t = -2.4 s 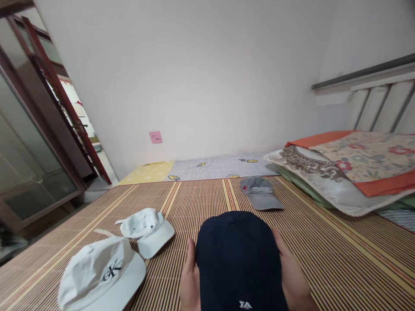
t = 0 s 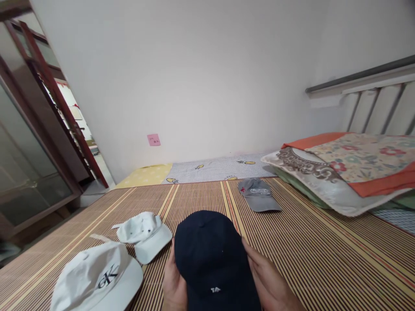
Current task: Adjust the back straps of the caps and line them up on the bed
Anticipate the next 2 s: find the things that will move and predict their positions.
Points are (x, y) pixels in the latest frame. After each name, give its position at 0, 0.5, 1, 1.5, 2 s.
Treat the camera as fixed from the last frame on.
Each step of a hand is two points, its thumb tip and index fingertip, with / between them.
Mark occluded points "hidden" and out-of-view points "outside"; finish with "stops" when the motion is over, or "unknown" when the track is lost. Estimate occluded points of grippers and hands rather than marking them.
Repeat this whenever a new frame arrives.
navy baseball cap: (212, 262) (225, 257) (229, 258) stops
left hand: (179, 240)/(186, 231) (185, 244)/(207, 231) (197, 243)/(221, 244) (195, 242)/(217, 242) (198, 241)/(216, 239)
right hand: (241, 238)/(227, 235) (248, 233)/(236, 227) (256, 232)/(228, 238) (253, 231)/(222, 242) (256, 230)/(224, 237)

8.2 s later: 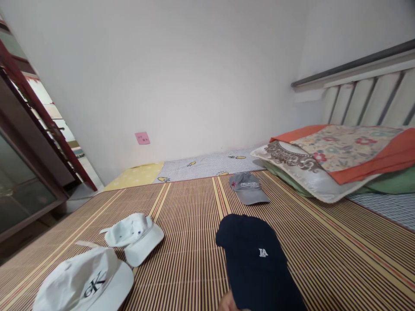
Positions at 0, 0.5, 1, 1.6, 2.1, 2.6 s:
navy baseball cap: hidden hidden (223, 221) (214, 191) (217, 192) (219, 193)

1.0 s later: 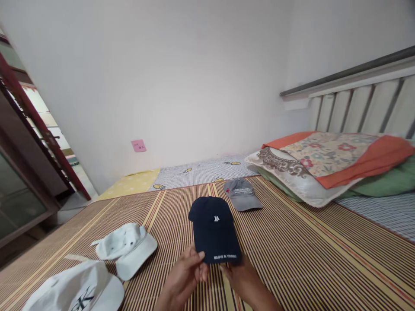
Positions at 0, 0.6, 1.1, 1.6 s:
navy baseball cap: (214, 229) (209, 199) (211, 199) (214, 200)
left hand: (206, 252)/(203, 248) (203, 207)/(205, 209) unknown

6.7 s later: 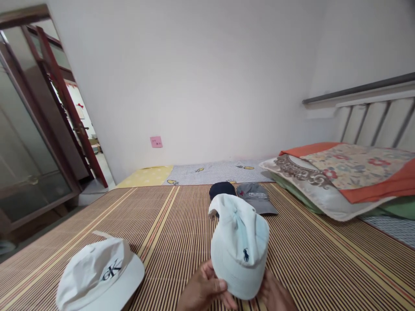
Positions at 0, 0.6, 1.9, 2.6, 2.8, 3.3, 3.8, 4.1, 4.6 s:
pale blue-white cap with polo logo: (239, 244) (228, 261) (225, 274) (223, 261) (223, 264) stops
left hand: (227, 285)/(233, 270) (204, 259)/(213, 245) (199, 266)/(206, 262) (205, 282)/(209, 278) (204, 263)/(202, 270) (197, 253)/(197, 259) (204, 263)/(202, 271) (206, 264)/(205, 271) (208, 266)/(206, 272)

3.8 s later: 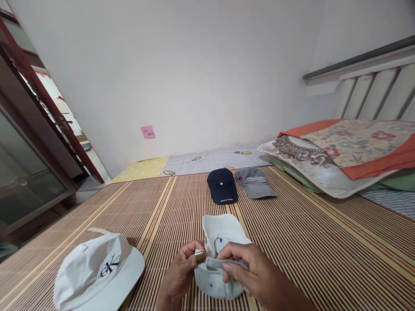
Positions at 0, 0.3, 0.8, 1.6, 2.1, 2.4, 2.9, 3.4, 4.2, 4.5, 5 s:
left hand: (202, 255)/(201, 261) (204, 256)/(204, 261) (206, 257)/(205, 262) (207, 258)/(208, 269) (209, 263)/(212, 270) (210, 259)/(211, 267) (210, 258)/(211, 266) (217, 259)/(211, 267) (202, 251)/(202, 257) (207, 251)/(203, 255) (214, 255)/(209, 261)
right hand: (220, 265)/(218, 274) (217, 255)/(220, 267) (215, 254)/(217, 266) (222, 265)/(223, 275) (222, 269)/(225, 278) (221, 266)/(222, 274) (222, 268)/(225, 273) (223, 270)/(230, 278) (243, 264)/(234, 252) (243, 253)/(244, 259) (232, 256)/(238, 268)

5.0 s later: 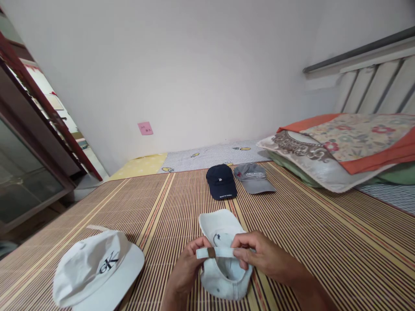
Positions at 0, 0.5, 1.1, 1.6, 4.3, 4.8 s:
pale blue-white cap with polo logo: (225, 254) (227, 257) (228, 257) (228, 253) (246, 287) (231, 257)
left hand: (213, 251)/(208, 256) (218, 254)/(213, 258) (218, 249)/(216, 261) (204, 253)/(215, 252) (163, 298)/(179, 288) (191, 238)/(210, 240)
right hand: (231, 252)/(238, 264) (233, 255)/(234, 265) (229, 254)/(229, 262) (247, 257)/(246, 261) (290, 271)/(282, 292) (265, 220)/(228, 234)

